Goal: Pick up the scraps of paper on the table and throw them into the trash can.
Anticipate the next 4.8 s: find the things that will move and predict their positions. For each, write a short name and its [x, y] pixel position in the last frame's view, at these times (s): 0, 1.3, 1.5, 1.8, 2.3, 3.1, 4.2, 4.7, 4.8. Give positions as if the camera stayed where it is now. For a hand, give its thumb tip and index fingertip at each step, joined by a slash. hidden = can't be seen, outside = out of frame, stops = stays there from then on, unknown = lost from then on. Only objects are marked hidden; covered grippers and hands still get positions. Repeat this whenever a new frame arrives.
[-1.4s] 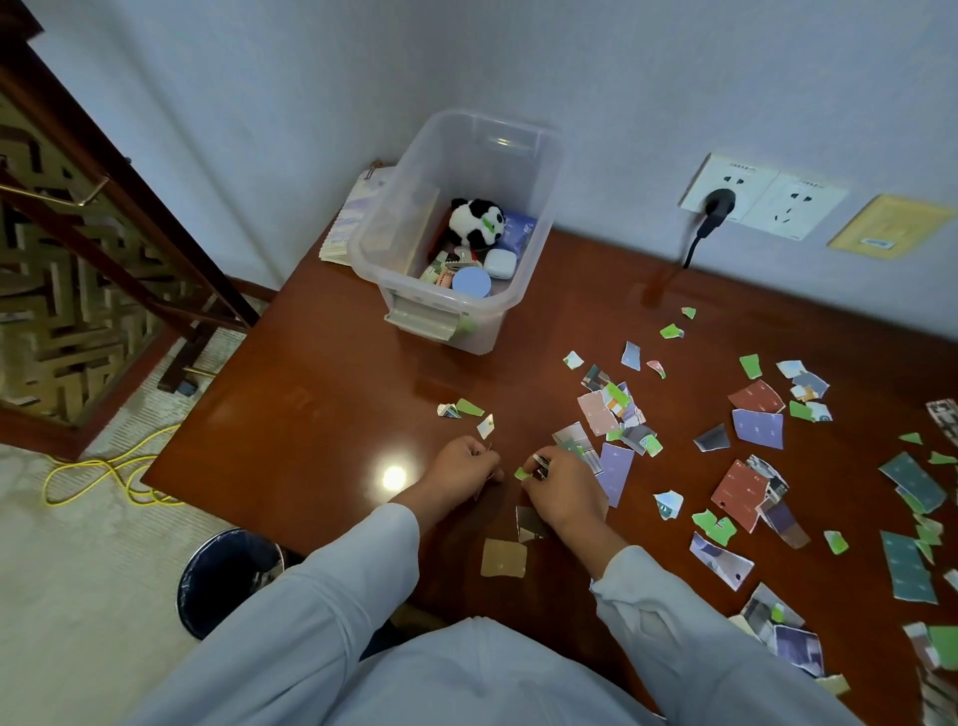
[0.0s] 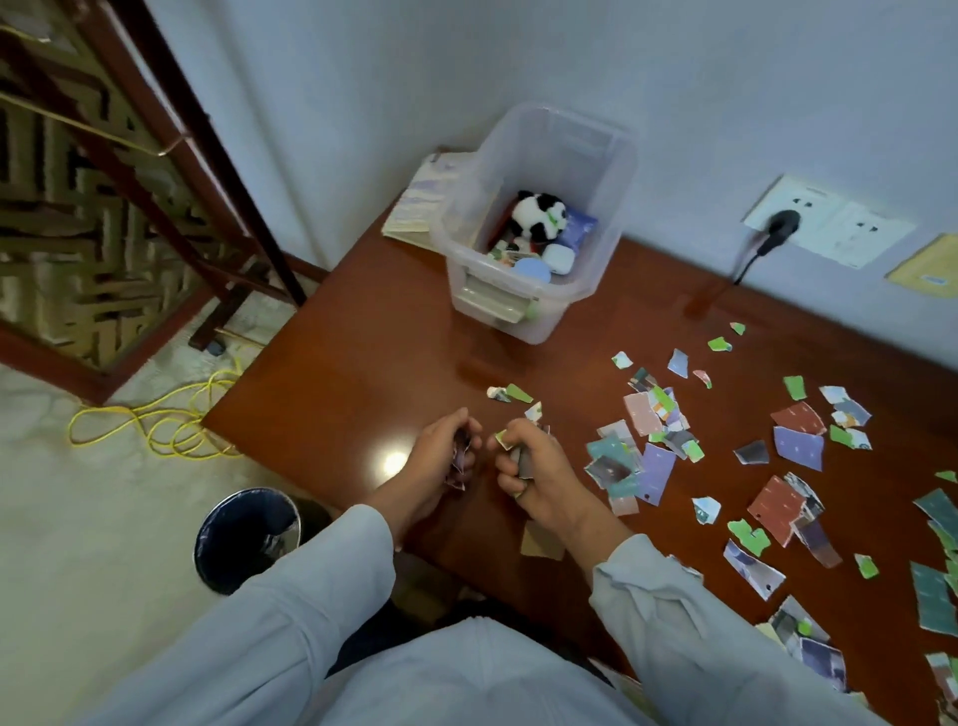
bunch of dark purple paper scraps: [460, 458] [263, 570] [287, 535] [287, 535] [287, 535] hidden hidden hidden hidden
bunch of grey paper scraps: [519, 457] [321, 537] [301, 527] [301, 527] [301, 527] hidden hidden hidden hidden
small white paper scrap: [534, 412] [534, 412] [534, 412] [534, 412] [534, 412] [534, 412] [539, 411] [548, 409] [557, 406]
left hand: [465, 412]/[478, 433] [196, 524]/[218, 522] [194, 534]/[221, 548] [195, 546]/[221, 553] [167, 533]/[184, 531] [335, 419]/[348, 414] [512, 396]/[507, 376] [510, 393]/[499, 387] [508, 387]/[500, 381]
right hand: [500, 445]/[510, 440] [236, 510]/[235, 515] [245, 504]/[246, 514] [249, 517]/[261, 519] [217, 541]/[218, 517] [404, 457]/[399, 430] [534, 417]/[548, 397] [537, 407]/[543, 402] [536, 405]/[543, 403]

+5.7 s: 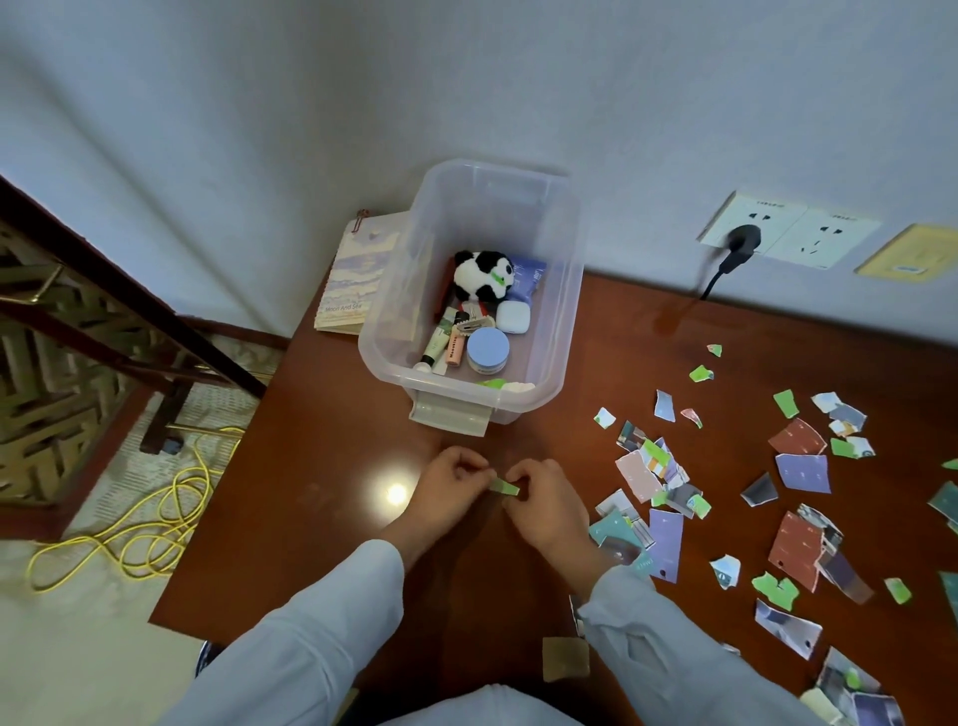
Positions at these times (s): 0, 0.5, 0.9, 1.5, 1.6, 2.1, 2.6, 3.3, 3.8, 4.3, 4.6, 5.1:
small green paper scrap: [504, 486] [504, 498] [542, 488] hidden hidden hidden hidden hidden hidden hidden hidden hidden
tan square paper scrap: [566, 659] [566, 659] [566, 659] [566, 659] [566, 659] [566, 659] [566, 659] [580, 664] [597, 641] [575, 599] [583, 581] hidden
dark grey paper scrap: [590, 615] [590, 615] [590, 615] [590, 615] [590, 615] [595, 621] [564, 616] hidden hidden hidden hidden hidden
teal paper scrap: [615, 533] [615, 533] [615, 533] [615, 533] [615, 533] [615, 533] [615, 533] [615, 533] [620, 539] [610, 553] [640, 537] [691, 542]
left hand: [490, 467]/[483, 471] [503, 493]/[490, 489] [541, 464]/[544, 477] [607, 566]/[598, 552] [618, 598]/[603, 573] [607, 608]/[592, 605] [555, 612]/[577, 593] [587, 678]/[579, 627] [605, 615]/[599, 624] [569, 530]/[580, 576] [585, 530]/[590, 546] [638, 532]/[615, 486]
right hand: [504, 492]/[503, 476] [511, 494]/[508, 486] [545, 488]/[546, 491] [601, 559]/[620, 528] [605, 560]/[618, 538] [646, 554]/[647, 563] [624, 593]/[611, 573] [643, 626]/[632, 625] [635, 576]/[632, 565] [621, 559]/[637, 548] [640, 552]/[642, 555] [695, 541]/[687, 529]

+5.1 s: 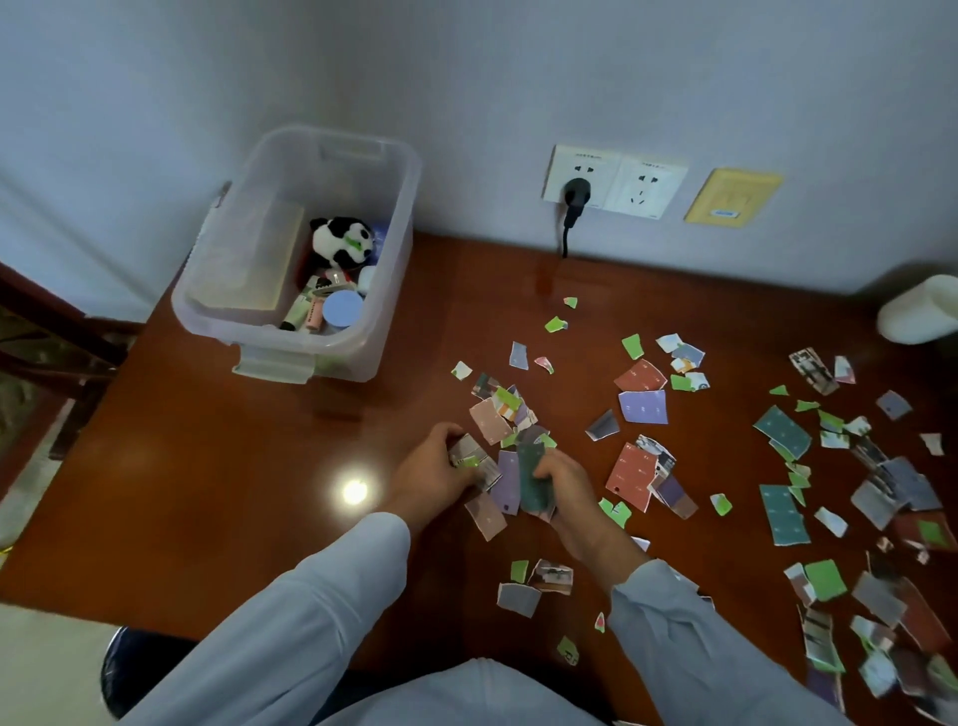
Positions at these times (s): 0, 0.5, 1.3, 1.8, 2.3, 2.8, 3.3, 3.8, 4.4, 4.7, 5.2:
long purple paper scrap: [507, 482] [507, 480] [486, 479] [301, 565] [5, 664] [36, 675] [149, 649] [145, 652] hidden hidden hidden
grey-brown striped paper scrap: [473, 460] [477, 466] [440, 480] [243, 611] outside [17, 717] [164, 665] hidden hidden hidden hidden
left hand: [481, 471]/[464, 431] [475, 469]/[456, 460] [429, 496]/[449, 481] [240, 618]/[249, 624] outside outside [153, 678]/[160, 676] [125, 679]/[154, 670] outside/[48, 721] outside/[26, 716] [205, 583]/[224, 572]
right hand: [531, 472]/[524, 463] [501, 476]/[540, 461] [491, 481]/[480, 463] [312, 573]/[287, 556] [21, 664]/outside [52, 675]/[29, 678] [154, 652]/[146, 650] [162, 633]/[171, 616] [71, 684]/[64, 665] [80, 693]/[57, 678] [298, 570]/[282, 552]

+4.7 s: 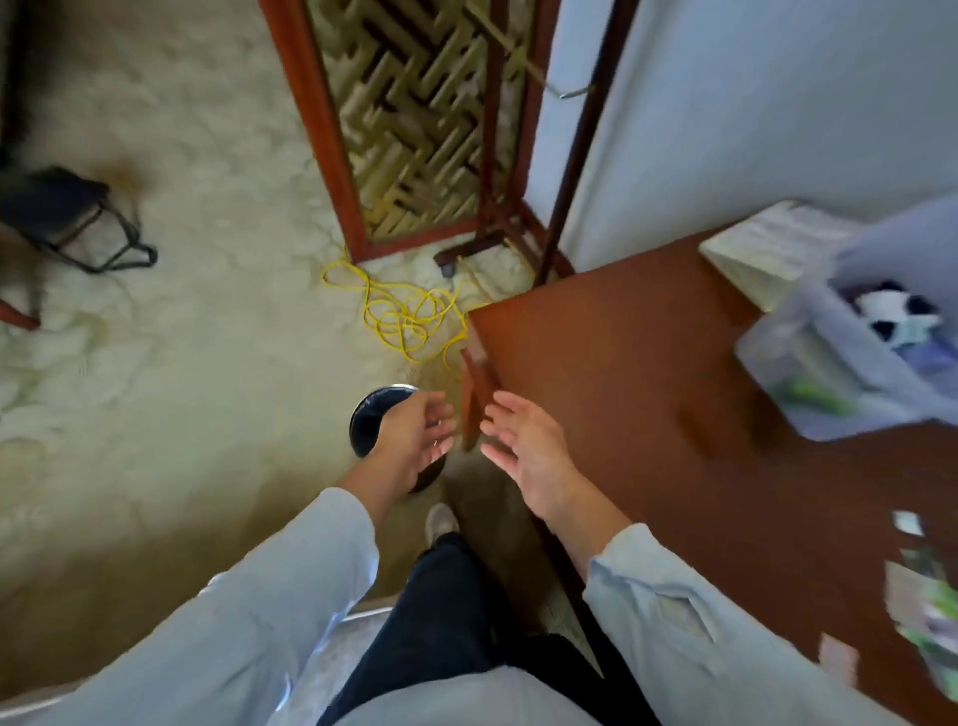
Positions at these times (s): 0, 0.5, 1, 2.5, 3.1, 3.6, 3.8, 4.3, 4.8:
pinkish brown paper scrap: [838, 659] [838, 659] [838, 659] [847, 684] hidden hidden hidden hidden hidden
left hand: [441, 398]/[451, 400] [664, 457]/[676, 464] [836, 604]/[839, 610] [834, 680]/[843, 702] outside outside outside outside outside
right hand: [495, 423]/[491, 401] [721, 523]/[717, 496] [877, 682]/[882, 666] outside outside outside outside outside outside

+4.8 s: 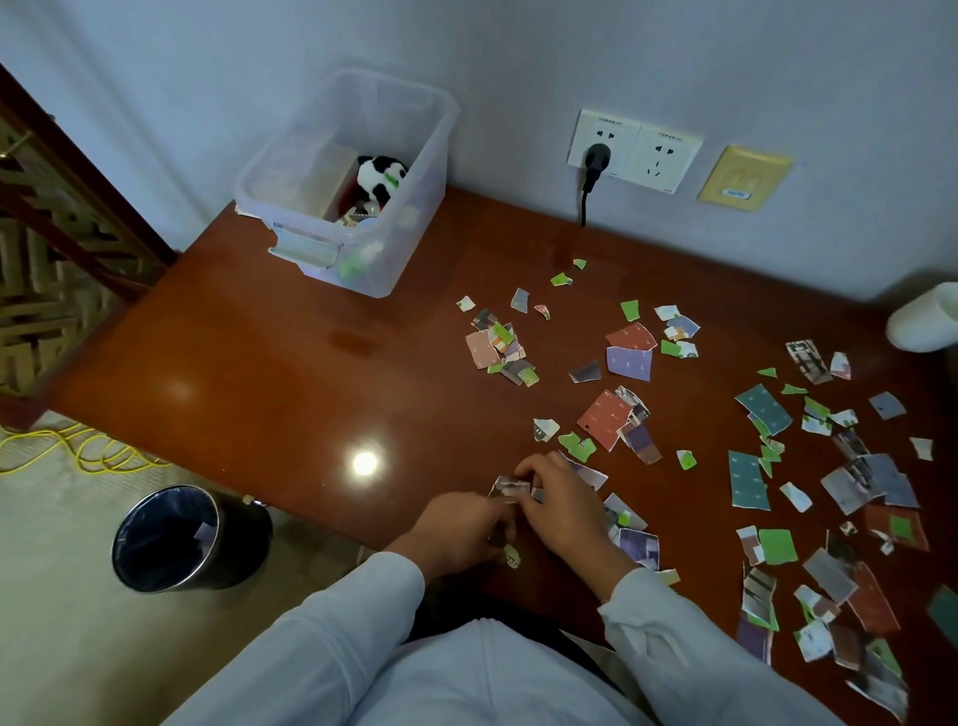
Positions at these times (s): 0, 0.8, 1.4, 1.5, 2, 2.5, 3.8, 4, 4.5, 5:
brown photo paper scrap: [513, 488] [505, 492] [507, 490] [514, 481] [607, 525] hidden hidden hidden hidden hidden
left hand: [505, 547]/[511, 529] [459, 484]/[461, 470] [455, 480]/[473, 471] [458, 474]/[471, 470] [536, 510]/[542, 508] [544, 534]/[543, 525] [559, 447]/[564, 452] [562, 445]/[568, 427] [572, 442]/[564, 431] [534, 419]/[539, 414]
right hand: [519, 487]/[516, 468] [519, 487]/[516, 489] [501, 488]/[511, 489] [508, 486]/[516, 489] [596, 489]/[594, 498] [588, 526]/[601, 528] [600, 460]/[604, 462] [580, 450]/[597, 445] [575, 447]/[585, 443] [594, 456]/[599, 441]

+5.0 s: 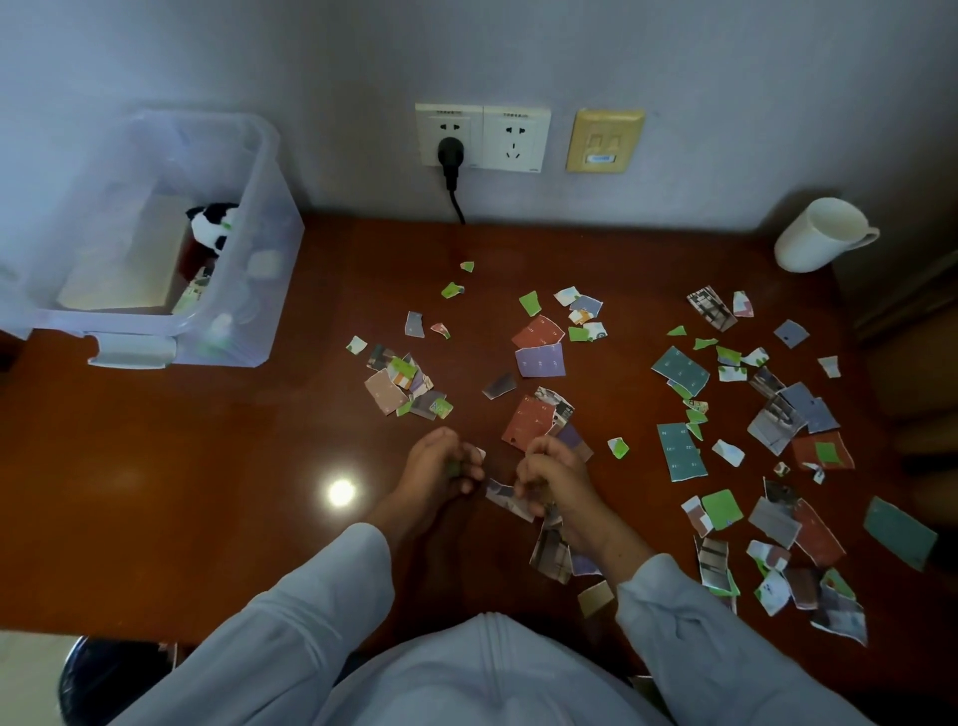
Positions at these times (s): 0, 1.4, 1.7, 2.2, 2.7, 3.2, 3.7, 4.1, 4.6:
purple and white paper strip: [509, 498] [509, 498] [513, 498] [517, 503] [547, 441] [570, 427] [559, 438] [531, 459] [484, 494]
red dotted paper scrap: [527, 424] [527, 424] [527, 424] [527, 424] [527, 424] [535, 428] [533, 432] [508, 398] [402, 445]
black and white patterned paper scrap: [554, 404] [554, 404] [554, 404] [554, 404] [554, 404] [554, 404] [551, 402] [563, 385] [463, 442]
left hand: [456, 457]/[458, 454] [480, 457]/[473, 453] [478, 464]/[501, 457] [493, 473]/[493, 491] [512, 449]/[525, 467] [534, 429]/[533, 402] [535, 433]/[527, 402] [517, 418]/[520, 422] [401, 470]/[414, 455]
right hand: [526, 480]/[525, 464] [511, 510]/[526, 485] [515, 506]/[527, 487] [512, 506]/[522, 484] [535, 446]/[545, 449] [570, 414]/[576, 412] [550, 405]/[562, 396] [556, 396]/[563, 402] [465, 453]/[434, 433]

